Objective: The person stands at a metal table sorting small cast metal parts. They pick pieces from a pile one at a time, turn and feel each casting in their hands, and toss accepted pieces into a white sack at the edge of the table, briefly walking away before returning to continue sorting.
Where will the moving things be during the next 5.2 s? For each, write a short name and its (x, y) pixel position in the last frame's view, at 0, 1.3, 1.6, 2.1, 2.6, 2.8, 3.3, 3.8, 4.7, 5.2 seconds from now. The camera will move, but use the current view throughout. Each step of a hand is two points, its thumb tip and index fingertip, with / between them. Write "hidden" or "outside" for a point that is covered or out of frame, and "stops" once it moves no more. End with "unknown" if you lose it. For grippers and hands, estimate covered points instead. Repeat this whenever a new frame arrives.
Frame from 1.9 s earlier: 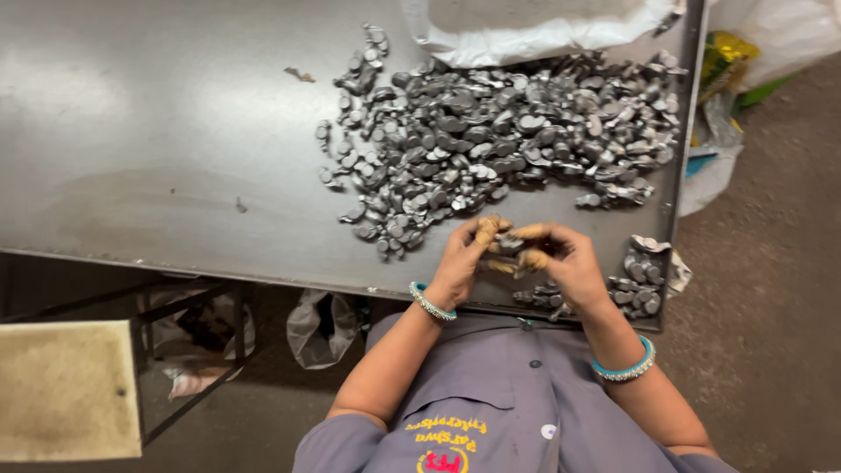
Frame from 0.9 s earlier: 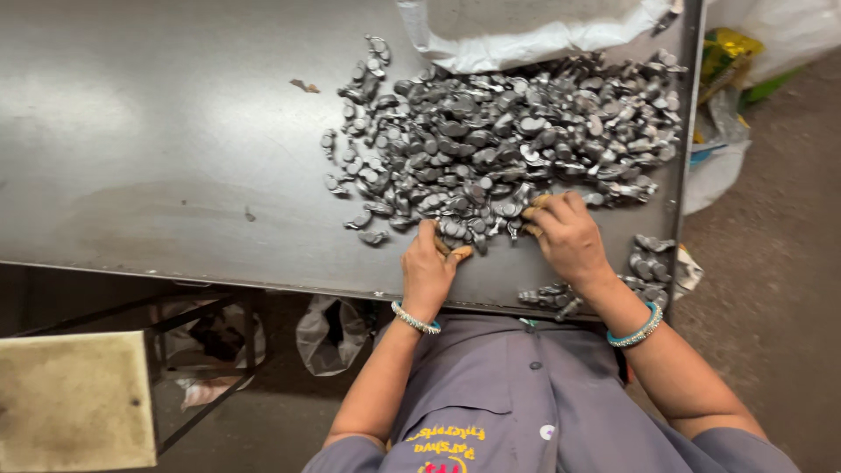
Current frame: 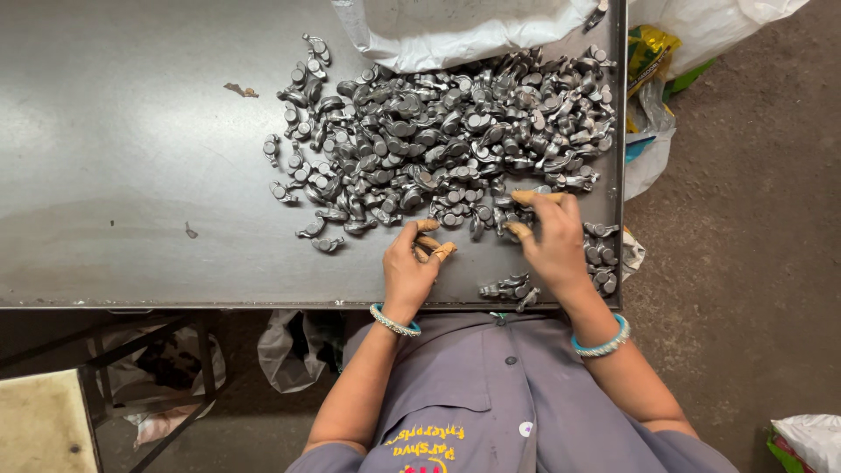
handful of grey metal castings: hidden (467, 265) (461, 268) (466, 271) (463, 274) (474, 279) (468, 273) (482, 270) (464, 275) (468, 247)
small grey metal casting: hidden (525, 202) (525, 202) (525, 202) (525, 202) (525, 202) (525, 205) (499, 256) hidden hidden
small grey metal casting: hidden hidden hidden hidden hidden hidden hidden (532, 215) (547, 227) (487, 235)
left hand: (451, 247)/(435, 229) (470, 226)/(492, 242) (464, 231)/(482, 244) (469, 233)/(486, 248) (466, 237)/(486, 252) (477, 239)/(500, 248) (469, 234)/(491, 246) (478, 235)/(501, 246) (467, 241)/(485, 246) (470, 218)/(486, 212)
right hand: (512, 224)/(517, 191) (525, 245)/(545, 219) (528, 238)/(530, 204) (549, 249)/(556, 233) (570, 243)/(569, 222) (557, 238)/(544, 226) (538, 215)/(542, 200) (518, 244)/(516, 230) (561, 232)/(543, 217) (514, 244)/(512, 218)

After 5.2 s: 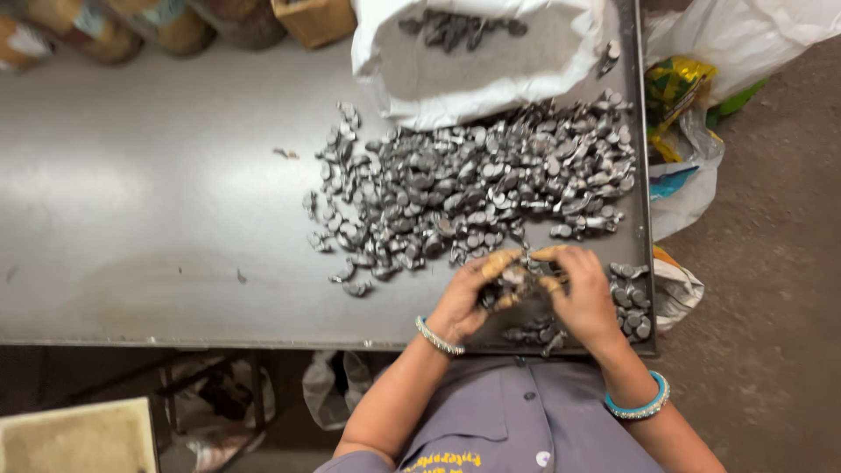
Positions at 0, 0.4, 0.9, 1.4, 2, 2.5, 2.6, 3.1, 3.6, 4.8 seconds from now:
handful of grey metal castings: hidden (516, 264) (530, 277) (522, 296) (512, 299) (504, 301) (483, 306) (432, 284) (474, 302) (488, 310)
small grey metal casting: hidden hidden hidden (526, 258) (538, 261) (514, 297) hidden hidden hidden hidden
small grey metal casting: hidden hidden hidden hidden hidden hidden hidden (550, 265) (514, 266) hidden
left hand: (498, 258)/(514, 252) (447, 54)/(443, 42) (519, 292)/(513, 266) (502, 284)/(511, 285) (504, 287)/(494, 267) (490, 267)/(516, 273) (481, 264)/(507, 275) (449, 271)/(450, 264) (469, 264)/(495, 272) (484, 277)/(504, 278)
right hand: (545, 283)/(541, 257) (529, 271)/(534, 257) (544, 287)/(552, 251) (529, 301)/(527, 279) (556, 264)/(548, 248) (538, 283)/(527, 271) (539, 272)/(521, 243) (558, 272)/(556, 249) (523, 280)/(529, 257) (524, 245)/(534, 215)

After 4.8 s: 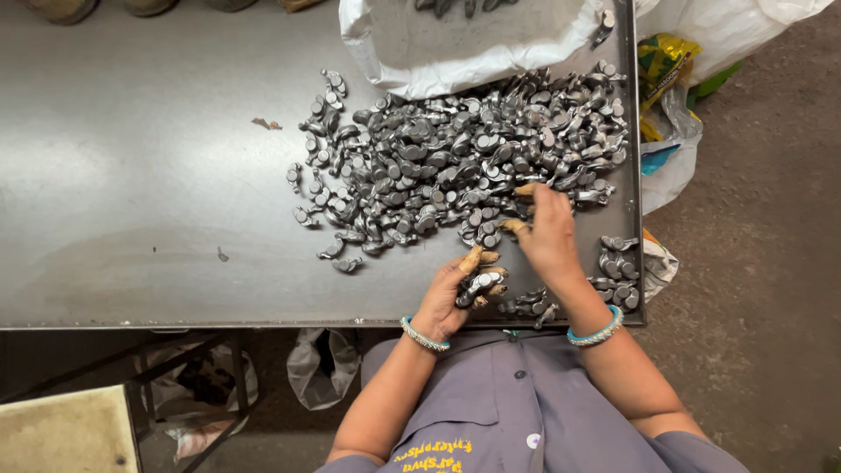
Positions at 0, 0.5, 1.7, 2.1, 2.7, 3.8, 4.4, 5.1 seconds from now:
handful of grey metal castings: (477, 286) (461, 275) hidden hidden hidden hidden hidden hidden
small grey metal casting: (523, 210) (526, 227) hidden hidden hidden hidden hidden hidden
handful of grey metal castings: hidden hidden (500, 257) (521, 257) (454, 233) hidden (485, 272) (450, 256)
small grey metal casting: hidden hidden hidden hidden (484, 247) (549, 242) (517, 259) hidden
left hand: (473, 254)/(492, 255) (457, 247)/(478, 249) (482, 87)/(472, 56) (505, 248)/(514, 233) (431, 224)/(444, 217) (490, 248)/(486, 239) (483, 237)/(506, 250) (468, 252)/(465, 233)
right hand: (512, 222)/(523, 191) (539, 236)/(524, 215) (506, 272)/(516, 255) (537, 247)/(523, 245) (506, 268)/(503, 246) (566, 246)/(546, 237) (533, 259)/(525, 244) (557, 239)/(541, 234)

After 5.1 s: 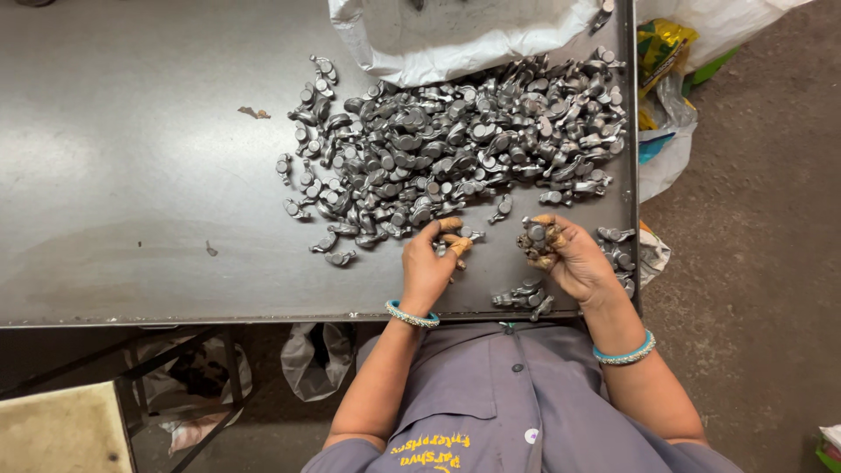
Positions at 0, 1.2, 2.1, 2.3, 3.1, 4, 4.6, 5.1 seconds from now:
handful of grey metal castings: (444, 247) (436, 249) (426, 238) (430, 233) hidden hidden hidden hidden
handful of grey metal castings: hidden hidden hidden hidden (455, 231) (494, 224) (545, 225) (461, 259)
left hand: (463, 243)/(459, 224) (439, 221)/(451, 223) (431, 214)/(439, 216) (431, 204)/(442, 213) (434, 152)/(426, 139) (461, 221)/(462, 175) (501, 254)/(502, 229) (458, 221)/(483, 237)
right hand: (552, 229)/(536, 224) (488, 224)/(487, 201) (457, 228)/(465, 211) (477, 224)/(479, 205) (467, 248)/(471, 230) (508, 236)/(504, 217) (560, 232)/(547, 218) (518, 260)/(512, 231)

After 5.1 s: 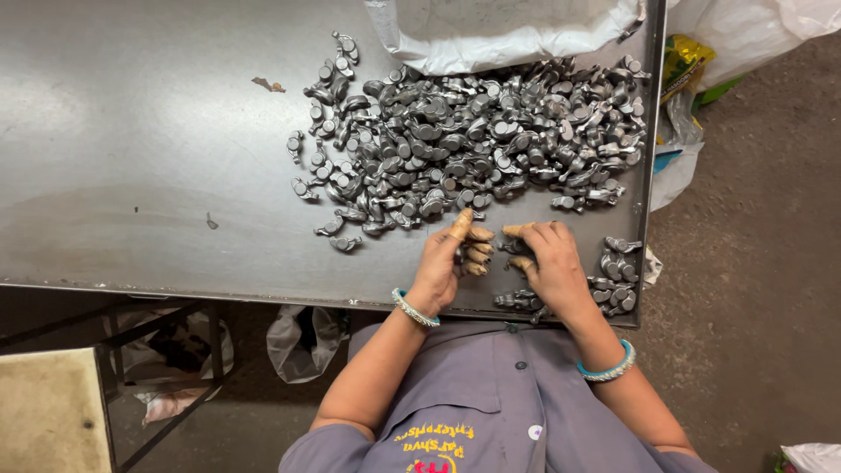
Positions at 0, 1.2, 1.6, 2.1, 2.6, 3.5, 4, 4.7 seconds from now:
handful of grey metal castings: (461, 255) (478, 251) (449, 231) (457, 238) (482, 245) (468, 248) (475, 251) (458, 250)
small grey metal casting: hidden hidden hidden (535, 215) (537, 238) hidden hidden hidden
left hand: (463, 217)/(485, 235) (471, 217)/(496, 225) (470, 228)/(461, 200) (474, 234)/(469, 209) (508, 232)/(516, 230) (466, 215)/(484, 221) (478, 219)/(498, 221) (479, 239)/(482, 226)
right hand: (519, 261)/(516, 232) (517, 232)/(506, 221) (522, 191)/(508, 175) (544, 225)/(545, 211) (541, 237)/(538, 224) (543, 226)/(553, 208) (558, 223)/(547, 210) (522, 229)/(524, 212)

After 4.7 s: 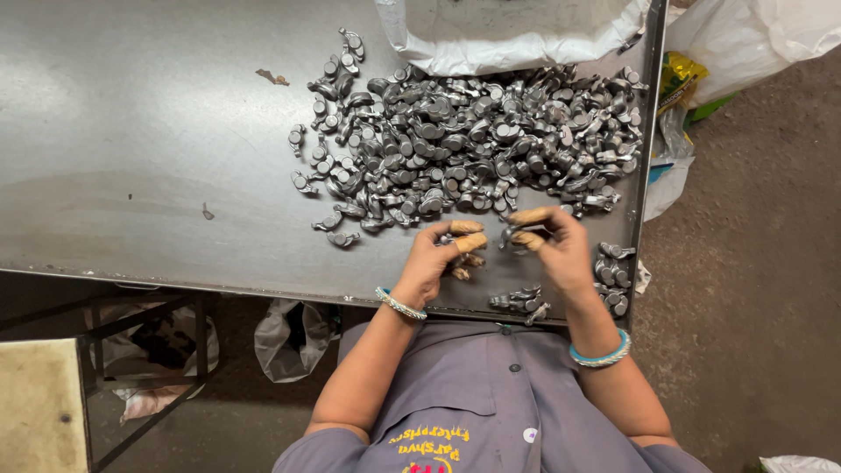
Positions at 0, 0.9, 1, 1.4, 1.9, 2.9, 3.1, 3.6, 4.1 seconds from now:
handful of grey metal castings: (453, 252) (474, 260) (476, 264) (482, 269) (481, 271) (483, 268) (490, 264) (458, 247) (489, 270)
small grey metal casting: (510, 236) (516, 239) (519, 242) (523, 244) hidden hidden hidden (490, 288) hidden
small grey metal casting: hidden hidden hidden hidden hidden (547, 225) (521, 248) hidden hidden
small grey metal casting: hidden hidden hidden hidden hidden (519, 229) (521, 228) (524, 228) (512, 253)
left hand: (475, 241)/(478, 229) (496, 253)/(497, 249) (493, 247)/(498, 244) (490, 241)/(503, 245) (500, 279)/(490, 269) (497, 238)/(509, 242) (485, 221)/(515, 235) (454, 212)/(475, 219) (496, 242)/(508, 240)
right hand: (517, 233)/(520, 217) (535, 242)/(533, 224) (536, 241)/(529, 223) (540, 242)/(529, 227) (505, 211)/(500, 179) (562, 223)/(550, 213) (542, 233)/(529, 224) (538, 236)/(538, 217) (520, 250)/(518, 239)

